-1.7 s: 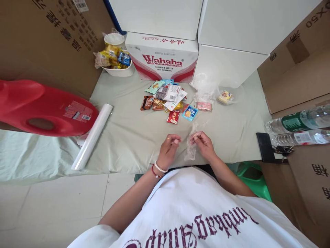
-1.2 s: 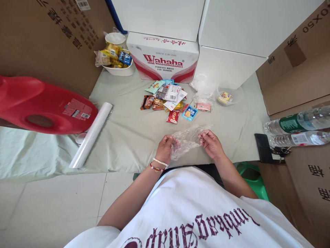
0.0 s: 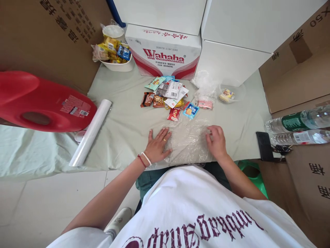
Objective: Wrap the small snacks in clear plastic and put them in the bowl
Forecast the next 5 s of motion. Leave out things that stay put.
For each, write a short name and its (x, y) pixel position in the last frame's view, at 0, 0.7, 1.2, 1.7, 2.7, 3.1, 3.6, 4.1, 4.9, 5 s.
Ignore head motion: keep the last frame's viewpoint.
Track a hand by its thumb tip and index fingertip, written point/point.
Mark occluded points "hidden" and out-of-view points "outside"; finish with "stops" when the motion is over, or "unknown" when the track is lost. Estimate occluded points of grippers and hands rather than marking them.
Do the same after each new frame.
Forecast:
clear plastic wrap sheet: (189, 142) (186, 145) (187, 144) (188, 147) (179, 145) (181, 144) (181, 136) (177, 137) (175, 138) (174, 138)
yellow snack packet: (180, 103) (180, 103) (173, 102) (184, 123) (182, 141) (183, 141) (183, 141) (183, 140) (179, 138) (180, 138)
left hand: (171, 150)/(172, 133) (169, 154)/(170, 142) (171, 155)/(168, 139) (171, 155)/(166, 137) (166, 153)/(163, 139) (160, 164)/(166, 151) (157, 130)/(154, 127) (177, 147)/(184, 139) (159, 132)/(159, 136) (151, 127)/(152, 129)
right hand: (206, 135)/(204, 129) (181, 114)/(175, 113) (176, 104)/(174, 96) (188, 118)/(189, 122) (187, 144)/(186, 135) (201, 159)/(196, 157) (200, 128)/(197, 125) (182, 126)/(179, 125) (182, 144)/(174, 141) (182, 144)/(174, 141)

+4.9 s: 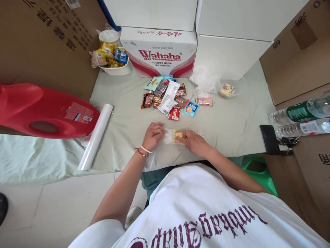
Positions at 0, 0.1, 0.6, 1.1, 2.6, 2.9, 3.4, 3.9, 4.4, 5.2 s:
clear plastic wrap sheet: (176, 136) (175, 136) (184, 138) (189, 138) (226, 84) (223, 84) (221, 81) stops
yellow snack packet: (180, 136) (181, 137) (186, 136) (186, 138) (226, 84) (223, 84) (221, 81) stops
clear plastic wrap sheet: hidden hidden hidden hidden hidden hidden (195, 94) (184, 137) (187, 142) (181, 140)
left hand: (160, 132)/(161, 136) (152, 128)/(154, 129) (179, 138)/(180, 136) (185, 149)/(190, 138) (167, 152)/(170, 148) (167, 153)/(170, 148) (162, 152)/(163, 150) (178, 131)/(181, 133) (181, 138)/(180, 137) (161, 135)/(159, 134)
right hand: (184, 142)/(176, 140) (185, 142)/(176, 140) (189, 151)/(180, 143) (201, 140)/(200, 139) (229, 78)/(230, 77) (232, 71)/(231, 71) (200, 100)/(199, 100) (194, 140)/(195, 141) (199, 145)/(198, 146) (199, 135)/(200, 138)

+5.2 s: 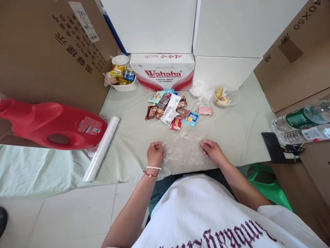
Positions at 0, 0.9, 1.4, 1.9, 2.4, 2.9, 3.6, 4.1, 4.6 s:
clear plastic wrap sheet: (183, 149) (194, 149) (198, 151) (192, 149) (191, 154) (180, 150) (190, 152) (184, 152) (188, 149)
white and brown snack packet: (169, 116) (169, 116) (169, 116) (167, 116) (187, 145) (198, 141) (213, 139) (187, 148) (189, 147)
left hand: (164, 145)/(162, 144) (179, 158)/(174, 141) (183, 167)/(177, 144) (182, 166)/(174, 141) (179, 158)/(175, 140) (157, 142)/(153, 135) (175, 153)/(173, 145) (167, 159)/(172, 147) (171, 160)/(173, 160)
right hand: (200, 144)/(202, 147) (217, 133)/(215, 131) (206, 118)/(205, 114) (175, 115)/(168, 111) (195, 149)/(186, 140) (202, 148)/(198, 135) (215, 147)/(213, 135) (196, 153)/(188, 141) (211, 159)/(206, 159)

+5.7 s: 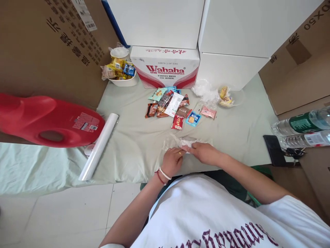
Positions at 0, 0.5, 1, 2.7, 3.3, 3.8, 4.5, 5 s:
clear plastic wrap sheet: (181, 144) (185, 145) (195, 147) hidden (229, 97) (226, 101) (228, 100) (230, 98)
white and brown snack packet: (187, 145) (185, 146) (187, 144) hidden (229, 97) (226, 101) (228, 100) (230, 98)
clear plastic wrap sheet: hidden hidden hidden hidden hidden hidden (210, 97) (214, 112)
left hand: (180, 157)/(188, 153) (175, 143)/(171, 144) (191, 157)/(197, 149) (153, 167)/(156, 164) (152, 167)/(156, 164) (152, 167)/(155, 164) (152, 167)/(155, 164) (168, 161)/(169, 161)
right hand: (194, 152)/(184, 150) (192, 153)/(183, 153) (203, 146)/(201, 138) unknown

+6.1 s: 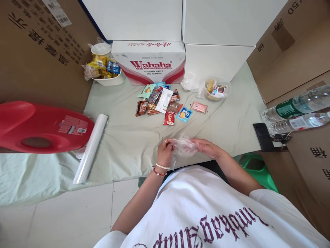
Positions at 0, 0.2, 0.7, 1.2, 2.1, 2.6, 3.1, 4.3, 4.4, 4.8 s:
clear plastic wrap sheet: (183, 147) (184, 145) (182, 141) (184, 140) (175, 138) (179, 140) (182, 141) (184, 145) stops
long white snack packet: (164, 101) (164, 101) (164, 101) (164, 101) (164, 101) (164, 101) (164, 101) (166, 105) (171, 107) (177, 83)
left hand: (174, 143)/(174, 143) (176, 145)/(177, 144) (165, 142)/(165, 144) (186, 149)/(186, 146) unknown
right hand: (195, 142)/(187, 145) (187, 137)/(183, 137) (195, 122)/(195, 125) (201, 125)/(203, 128) (197, 124)/(198, 125) (196, 127)/(194, 129) (194, 129)/(191, 122) (168, 108)/(165, 105) (172, 108)/(171, 107) (176, 92)/(174, 88)

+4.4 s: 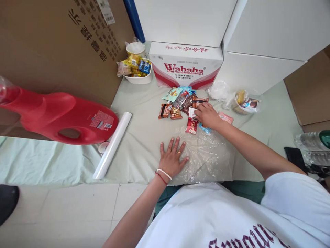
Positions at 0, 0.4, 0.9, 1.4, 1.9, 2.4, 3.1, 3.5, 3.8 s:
long white snack packet: (193, 112) (203, 89) (202, 97) stops
brown and orange snack packet: (200, 102) (200, 102) (207, 104) (221, 156) (202, 106) (206, 109) (212, 113) stops
small red and white snack packet: hidden hidden hidden (186, 96) (186, 96) (186, 87) (202, 153) (207, 150) (199, 155)
left hand: (187, 157)/(186, 143) (188, 158)/(185, 142) (188, 158)/(185, 142) (188, 160)/(180, 142) (188, 160)/(180, 142) (188, 160)/(181, 142) (188, 160)/(181, 142) (180, 154)/(176, 141) (174, 161)/(175, 148)
right hand: (196, 115)/(195, 113) (203, 99)/(201, 94) (203, 112)/(202, 100) (223, 160)/(215, 149) (200, 106)/(199, 99) (187, 90)/(190, 84) (207, 159)/(205, 160) (209, 155)/(208, 157) (206, 165)/(202, 163)

